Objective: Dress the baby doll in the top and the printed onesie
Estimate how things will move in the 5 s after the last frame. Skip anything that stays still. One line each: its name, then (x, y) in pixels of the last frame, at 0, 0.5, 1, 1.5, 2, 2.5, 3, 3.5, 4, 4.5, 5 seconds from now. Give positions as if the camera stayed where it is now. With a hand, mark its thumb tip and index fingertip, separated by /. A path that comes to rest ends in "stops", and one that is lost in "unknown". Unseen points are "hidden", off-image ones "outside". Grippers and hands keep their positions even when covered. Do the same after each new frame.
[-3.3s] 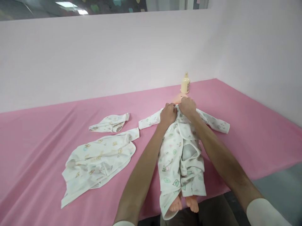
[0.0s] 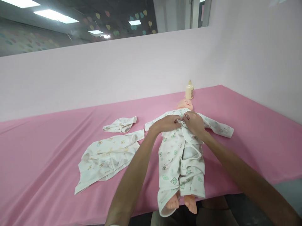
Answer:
white long-sleeved baby top with green print: (183, 127) (184, 127) (185, 126) (180, 124) (182, 123) (183, 123) (183, 124) (183, 125) (204, 123) (198, 121) (198, 121)
left hand: (180, 124)/(184, 124) (183, 118)/(185, 118) (181, 119)/(180, 124) (176, 118)/(175, 118) (181, 128)/(179, 127) (178, 126)/(176, 127) (180, 126)/(177, 126) (174, 121)/(171, 122) (150, 119)/(149, 121) (166, 116)/(164, 114) (163, 118)/(163, 119)
right hand: (186, 117)/(185, 119) (188, 115)/(186, 119) (188, 117)/(188, 121) (179, 127)/(182, 126) (185, 123)/(186, 127) (185, 124)/(187, 127) (186, 123)/(186, 126) (191, 118)/(192, 120) (229, 112)/(230, 111) (173, 119)/(172, 116) (168, 122)/(170, 115)

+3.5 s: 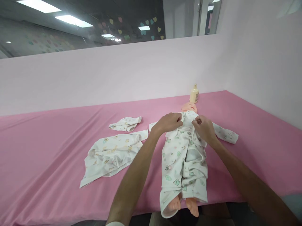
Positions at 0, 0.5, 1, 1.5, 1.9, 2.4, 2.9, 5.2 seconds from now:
baby doll: (186, 136) (186, 136) (183, 136) (184, 136) (186, 134) (186, 134) (188, 133) (193, 131)
white long-sleeved baby top with green print: (188, 127) (209, 127) (202, 125) (202, 124) (165, 128) (162, 131) (163, 131) (162, 135)
left hand: (179, 123)/(176, 123) (155, 120)/(154, 122) (170, 118)/(168, 116) (168, 119)/(167, 121) (159, 120)/(158, 120) (156, 121)/(156, 123) (155, 122)/(155, 123) (157, 120)/(157, 123)
right hand: (196, 121)/(197, 124) (235, 118)/(236, 116) (178, 121)/(177, 118) (173, 124)/(174, 117) (174, 123)/(175, 115) (170, 123)/(167, 120) (169, 123)/(168, 118) (165, 124)/(164, 120)

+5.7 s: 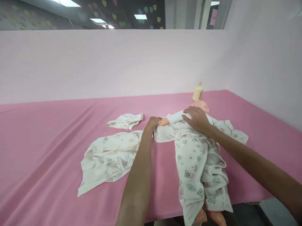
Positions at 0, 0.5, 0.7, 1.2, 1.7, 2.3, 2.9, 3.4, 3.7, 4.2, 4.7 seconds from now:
baby doll: (199, 131) (195, 128) (195, 128) (192, 126) (187, 126) (189, 126) stops
white long-sleeved baby top with green print: (189, 131) (215, 128) (217, 129) (217, 128) (224, 124) (220, 128) (226, 129) (228, 129) (227, 128) (231, 129) (230, 131)
right hand: (183, 115)/(183, 114) (217, 120)/(220, 120) (223, 120)/(228, 123) (226, 120)/(224, 124) (245, 112)/(239, 117) (229, 119)/(230, 124) (244, 116)/(241, 126) (248, 121)/(247, 127) (243, 133)/(242, 133) (261, 127)/(259, 131) (252, 125)/(253, 126)

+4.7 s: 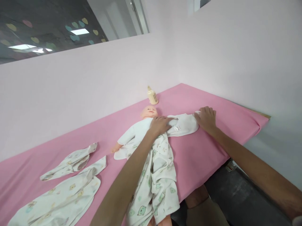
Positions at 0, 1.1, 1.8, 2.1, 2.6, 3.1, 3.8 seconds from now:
white long-sleeved baby top with green print: (184, 124) (187, 125) (187, 125) (187, 125) (184, 129) (183, 131) (182, 131)
left hand: (170, 125)/(175, 118) (178, 124)/(179, 119) (177, 121)/(176, 118) (176, 121)/(175, 118) (178, 120)/(174, 116) (179, 122)/(175, 118) (145, 139)/(144, 132)
right hand: (195, 113)/(199, 112) (194, 115)/(197, 118) (197, 115)/(201, 118) (198, 115)/(202, 118) (193, 119)/(198, 121) (187, 122)/(188, 123) (190, 121)/(191, 120)

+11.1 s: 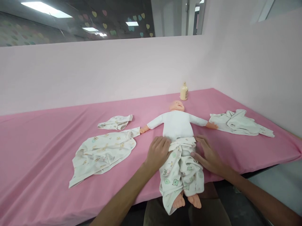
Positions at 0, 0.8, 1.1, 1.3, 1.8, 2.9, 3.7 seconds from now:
white baby pants with green print: (181, 168) (182, 168) (182, 168) (182, 169) (183, 169) (182, 174) (183, 186)
left hand: (173, 148)/(170, 146) (178, 216)/(168, 159) (176, 210)/(171, 163) (179, 209)/(172, 160) (182, 207)/(176, 158) (180, 196)/(176, 173) (178, 199)/(174, 194)
right hand: (193, 152)/(192, 140) (190, 154)/(192, 144) (190, 153)/(192, 149) (190, 154)/(192, 151) (191, 153)/(192, 152) (203, 206)/(192, 162) (197, 207)/(197, 197)

